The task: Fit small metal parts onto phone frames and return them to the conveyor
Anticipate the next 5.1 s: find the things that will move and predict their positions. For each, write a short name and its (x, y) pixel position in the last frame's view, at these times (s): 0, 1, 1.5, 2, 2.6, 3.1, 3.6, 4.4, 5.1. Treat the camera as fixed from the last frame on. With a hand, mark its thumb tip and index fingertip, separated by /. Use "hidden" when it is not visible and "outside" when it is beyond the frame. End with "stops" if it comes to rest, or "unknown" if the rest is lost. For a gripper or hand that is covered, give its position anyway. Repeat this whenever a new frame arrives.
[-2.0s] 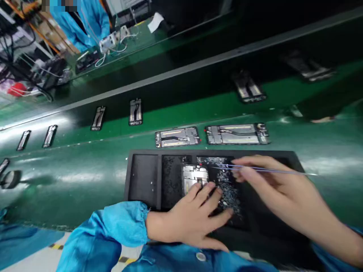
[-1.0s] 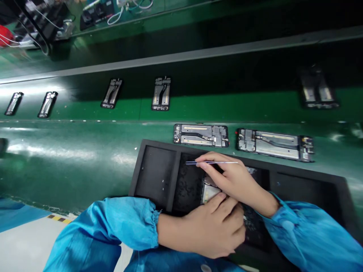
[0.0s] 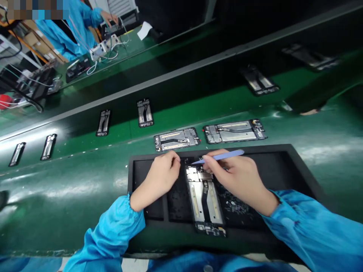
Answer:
blue tweezers: (218, 157) (227, 160) (250, 179) (212, 202) (193, 88) (160, 106) (183, 126) (241, 179) (247, 171)
phone frame with black ribbon cable: (205, 199) (210, 200) (215, 204) (210, 204) (184, 92) (214, 91) stops
phone frame with black ribbon cable: (145, 113) (145, 113) (145, 113) (145, 113) (145, 113) (161, 107) (177, 140) (216, 221) (213, 214)
left hand: (177, 161)/(181, 167) (184, 169)/(188, 168) (184, 169)/(186, 167) (180, 161)/(182, 164) (171, 156)/(177, 159) (169, 153)/(173, 158) (177, 160)/(180, 163) (192, 182)/(194, 187) (190, 176)/(196, 179)
right hand: (204, 157)/(207, 167) (213, 158)/(210, 162) (234, 177)/(226, 166) (205, 211)/(199, 207) (176, 103)/(180, 95) (157, 113)/(162, 106) unknown

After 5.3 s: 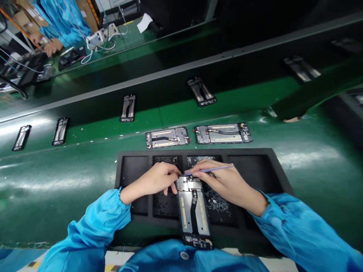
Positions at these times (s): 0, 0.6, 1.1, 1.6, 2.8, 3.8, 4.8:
blue tweezers: (209, 169) (205, 171) (233, 163) (223, 164) (200, 160) (177, 163) (183, 163)
left hand: (176, 177)/(184, 180) (176, 176)/(184, 181) (177, 175)/(183, 178) (199, 188)/(194, 175) (214, 235)/(210, 211) (202, 214)/(205, 208) (203, 215)/(203, 211)
right hand: (197, 171)/(191, 174) (193, 172)/(188, 174) (212, 163)/(209, 163) (207, 162)/(216, 165) (191, 163)/(188, 161) (172, 165)/(166, 163) (175, 165)/(170, 164)

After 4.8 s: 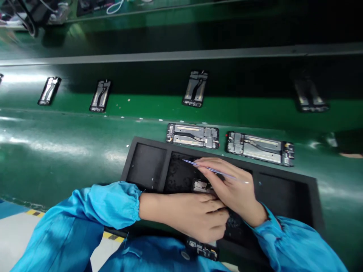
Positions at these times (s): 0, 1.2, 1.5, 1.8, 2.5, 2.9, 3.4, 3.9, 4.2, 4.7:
blue tweezers: (214, 171) (253, 178) (287, 191) (215, 226) (195, 94) (216, 117) (252, 158) (270, 256) (267, 193) (252, 185)
phone frame with black ribbon cable: (203, 218) (230, 227) (229, 230) (225, 230) (214, 78) (316, 85) stops
phone frame with black ribbon cable: (195, 88) (195, 88) (195, 88) (195, 88) (195, 88) (238, 72) (270, 152) (220, 233) (218, 225) (229, 223)
left hand: (220, 231)/(217, 223) (195, 179)/(198, 183) (194, 178)/(197, 183) (196, 175)/(198, 178) (191, 165)/(194, 170) (192, 169)/(194, 170) (196, 156)/(197, 162) (206, 181)/(204, 177) (212, 187)/(206, 175) (211, 185)/(209, 175)
right hand: (202, 169)/(196, 167) (238, 175)/(225, 174) (271, 183)/(265, 169) (198, 219)/(204, 217) (188, 101)/(196, 87) (202, 84)/(215, 74) (230, 151)/(240, 149) (241, 226)/(225, 203) (253, 181)/(241, 176) (240, 180)/(234, 183)

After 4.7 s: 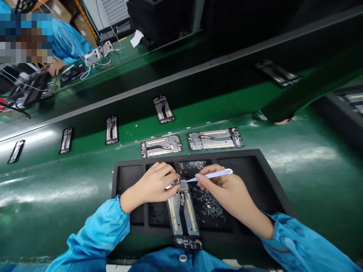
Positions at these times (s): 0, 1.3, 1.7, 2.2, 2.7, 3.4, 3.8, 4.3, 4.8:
blue tweezers: (209, 176) (203, 174) (224, 168) (231, 205) (230, 205) (218, 216) (203, 212) (182, 172) (175, 171)
left hand: (181, 186)/(180, 178) (185, 189)/(179, 179) (187, 185)/(179, 179) (186, 178)/(178, 179) (185, 179)/(178, 179) (181, 177)/(175, 177) (183, 207)/(174, 212) (199, 236)/(199, 209) (199, 234)/(197, 211)
right hand: (197, 175)/(200, 178) (193, 174)/(195, 179) (211, 165)/(211, 169) (216, 199)/(210, 196) (214, 199)/(209, 196) (211, 207)/(204, 202) (205, 212)/(195, 204) (170, 177)/(178, 181) (164, 174)/(170, 177)

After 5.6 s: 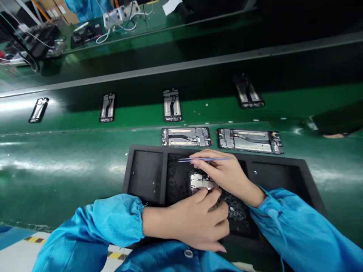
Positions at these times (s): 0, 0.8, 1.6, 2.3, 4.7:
blue tweezers: (204, 159) (198, 163) (218, 158) (222, 157) (247, 82)
phone frame with black ribbon cable: (204, 200) (202, 201) (216, 212) (215, 212) (255, 80)
left hand: (230, 252)/(223, 218) (232, 248)/(226, 218) (191, 168)/(195, 171) (189, 170)/(199, 175) unknown
right hand: (194, 160)/(191, 160) (190, 161)/(187, 166) (210, 157)/(208, 155) (212, 156)/(204, 152) (227, 96)/(233, 88)

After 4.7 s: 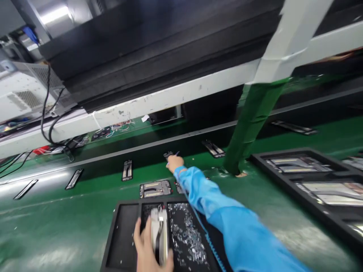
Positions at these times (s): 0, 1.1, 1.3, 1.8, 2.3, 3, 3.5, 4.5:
blue tweezers: (174, 156) (186, 219) (184, 220) (181, 218) (184, 213) (190, 213) (193, 213) (190, 214)
phone frame with black ribbon cable: (170, 157) (149, 165) stops
phone frame with black ribbon cable: hidden (173, 269) (173, 268) (171, 265) (170, 263) (168, 259) (167, 256) (166, 256)
right hand: (166, 163)/(170, 159) (176, 218)/(175, 222) (173, 217)/(175, 227) (170, 217)/(172, 226) (177, 210)/(174, 214) (182, 213)/(181, 212) (184, 213)/(184, 215) (182, 215)/(181, 216)

